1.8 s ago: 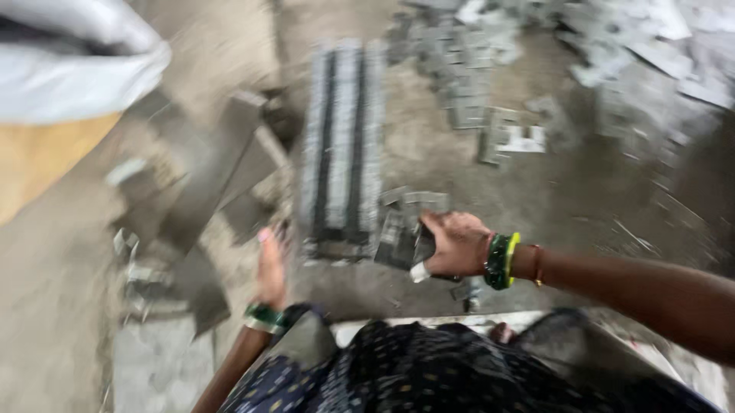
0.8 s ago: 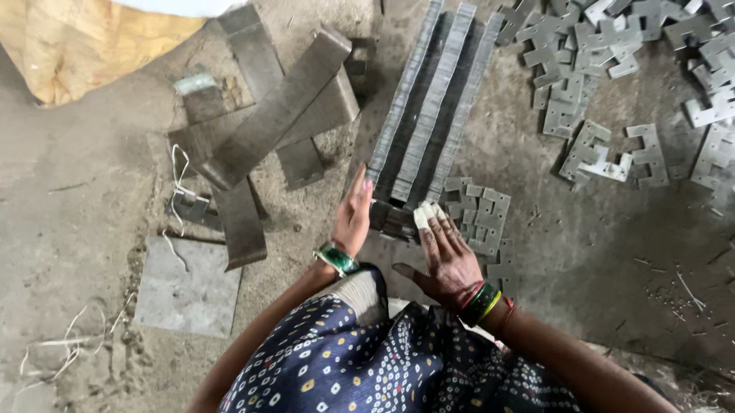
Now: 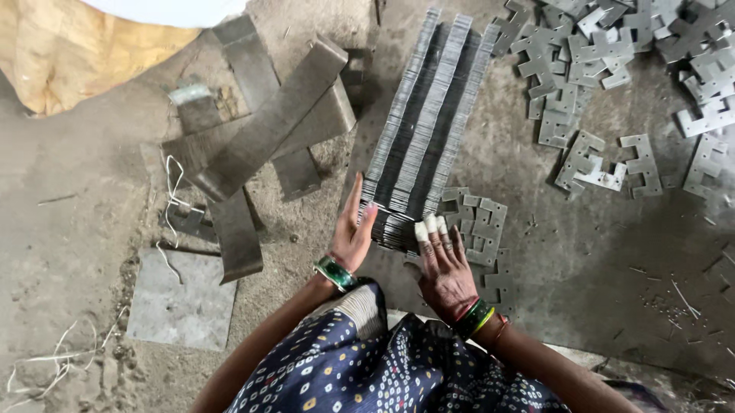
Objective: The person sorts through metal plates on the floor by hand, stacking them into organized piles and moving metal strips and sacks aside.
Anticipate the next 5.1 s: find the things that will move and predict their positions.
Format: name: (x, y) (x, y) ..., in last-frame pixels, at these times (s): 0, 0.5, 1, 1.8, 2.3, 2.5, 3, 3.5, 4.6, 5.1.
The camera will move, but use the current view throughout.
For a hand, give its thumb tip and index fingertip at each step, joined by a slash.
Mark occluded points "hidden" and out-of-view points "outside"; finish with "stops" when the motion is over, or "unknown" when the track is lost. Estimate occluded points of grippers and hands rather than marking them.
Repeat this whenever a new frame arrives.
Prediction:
bunch of E-shaped metal plates: hidden hidden hidden hidden hidden hidden hidden hidden (505, 214) (459, 209)
left hand: (373, 201)/(357, 172) (368, 187)/(354, 172) (364, 193)/(360, 169) (352, 193)/(356, 171) (360, 189)/(357, 165) (361, 178)/(358, 160) (362, 181)/(359, 161) (380, 165)/(375, 146) (499, 190)/(500, 200) (450, 222)/(460, 203)
right hand: (411, 263)/(422, 222) (373, 267)/(394, 204) (383, 271)/(386, 213) (383, 251)/(443, 214) (377, 262)/(441, 214) (380, 252)/(439, 209) (374, 262)/(427, 203) (672, 255)/(680, 226) (580, 189)/(595, 182) (574, 221)/(585, 201)

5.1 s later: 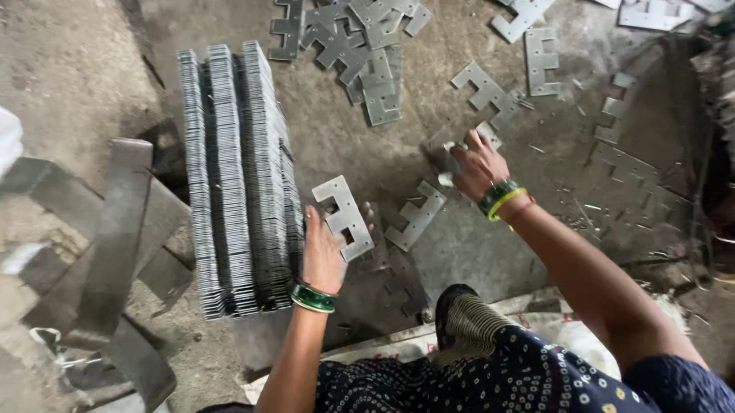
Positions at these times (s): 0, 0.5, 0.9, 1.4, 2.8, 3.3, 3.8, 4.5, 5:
bunch of E-shaped metal plates: (343, 218) (386, 232) (393, 216) (381, 216) (387, 223) (386, 221) (373, 229) (367, 248) (385, 237)
left hand: (341, 236)/(342, 211) (370, 219)/(383, 210) (353, 203)/(386, 203) (346, 207)/(371, 204) (371, 213)/(380, 206) (336, 211)/(378, 206) (328, 212)/(378, 203) (301, 233)/(363, 211) (394, 242)/(393, 229)
right hand: (453, 173)/(453, 149) (462, 194)/(460, 173) (477, 180)/(454, 155) (453, 212)/(430, 195) (595, 182)/(612, 150) (482, 189)/(491, 185) (499, 177)/(499, 174) (413, 154)/(421, 147) (326, 152)/(309, 118)

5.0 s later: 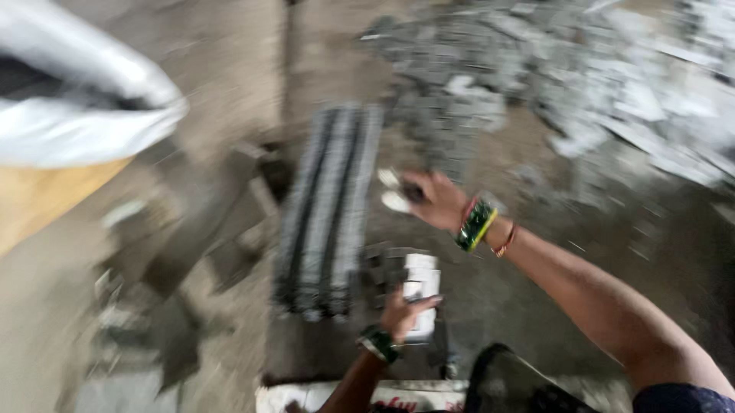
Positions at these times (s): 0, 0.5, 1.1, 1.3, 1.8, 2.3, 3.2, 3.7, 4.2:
bunch of E-shaped metal plates: (419, 296) (394, 276) (399, 277) (403, 277) (399, 282) (402, 290) (419, 288) (407, 298) (418, 291)
long bent metal wire rod: (734, 283) (734, 283) (689, 249) (679, 241) (650, 219) (693, 201) (506, 121) (524, 153) (539, 179)
left hand: (427, 303)/(428, 291) (406, 283)/(391, 264) (410, 284)/(393, 269) (416, 284)/(403, 270) (412, 290)/(402, 279) (413, 296)/(408, 286) (432, 302)/(424, 286) (419, 308)/(399, 290) (430, 299)/(414, 281)
right hand: (404, 200)/(399, 171) (709, 390)/outside (682, 346)/(728, 353) (659, 312)/(688, 316) (582, 283)/(579, 287) (619, 269)/(640, 263) (524, 222)/(526, 203) (443, 104)/(437, 93) (599, 255)/(599, 239)

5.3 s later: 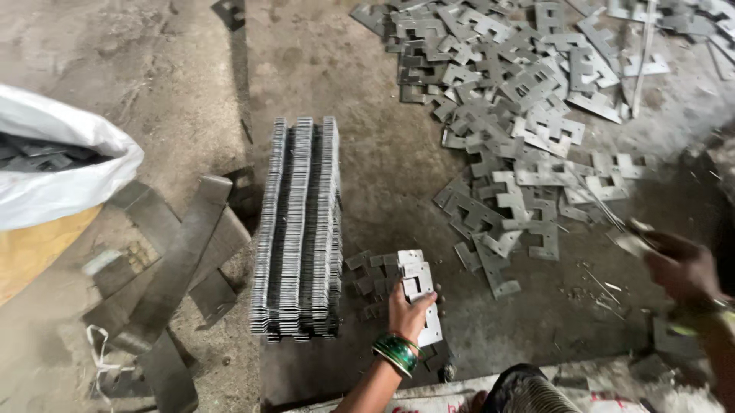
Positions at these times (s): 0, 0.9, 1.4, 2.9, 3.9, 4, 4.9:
bunch of E-shaped metal plates: (419, 294) (412, 285) (451, 250) (414, 293) (431, 314) (435, 314) (410, 300)
long bent metal wire rod: (580, 186) (474, 86) hidden (656, 257) stops
left hand: (433, 294)/(420, 276) (427, 289)/(397, 284) (460, 264)/(445, 261) (390, 267)/(421, 273) (425, 290)/(434, 292) (414, 286)/(429, 291) (394, 289)/(397, 290)
right hand: (643, 250)/(644, 230) (476, 141)/(482, 125) (475, 253)/(476, 234) (572, 302)/(570, 274) (519, 301)/(515, 287) (498, 306)/(484, 285) (493, 257)/(520, 227)

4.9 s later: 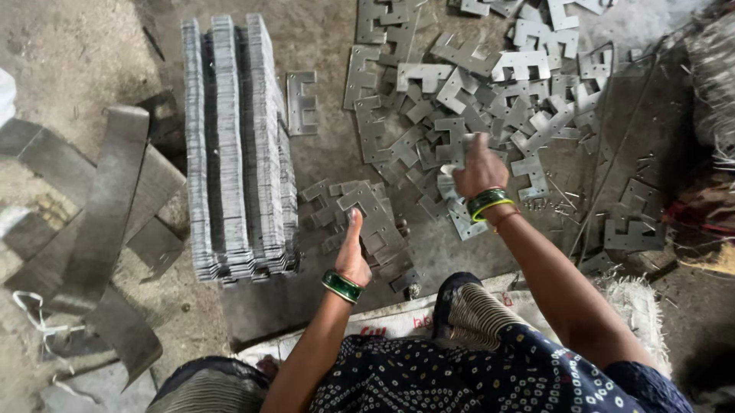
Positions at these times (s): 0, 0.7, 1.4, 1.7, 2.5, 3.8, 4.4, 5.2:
bunch of E-shaped metal plates: (373, 224) (389, 226) (382, 238) (386, 240) (394, 242) (397, 245) (392, 237) (392, 240)
left hand: (354, 214)/(360, 215) (386, 220)/(388, 215) (358, 212)/(387, 215) (364, 212)/(397, 219) (362, 217)/(361, 216) (370, 221)/(378, 215) (379, 226)/(387, 224) (371, 222)/(385, 219)
right hand: (455, 172)/(482, 138) (447, 218)/(466, 183) (448, 167)/(477, 139) (443, 163)/(472, 129) (480, 196)/(460, 179) (470, 209)/(460, 194) (484, 185)/(482, 171) (468, 222)/(452, 205)

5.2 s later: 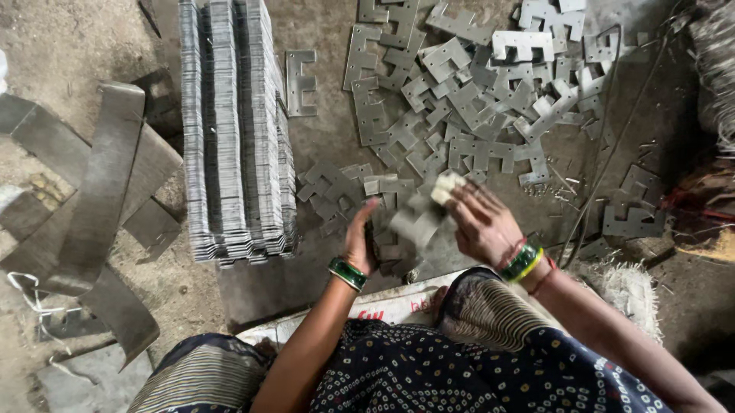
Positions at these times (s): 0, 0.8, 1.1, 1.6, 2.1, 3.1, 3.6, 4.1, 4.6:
right hand: (467, 205)/(451, 188) (486, 183)/(498, 159) (462, 202)/(455, 180) (469, 193)/(450, 174) (442, 213)/(408, 179) (466, 119)/(446, 96) (478, 90)/(453, 75) (481, 132)/(456, 99) (434, 145)/(430, 128)

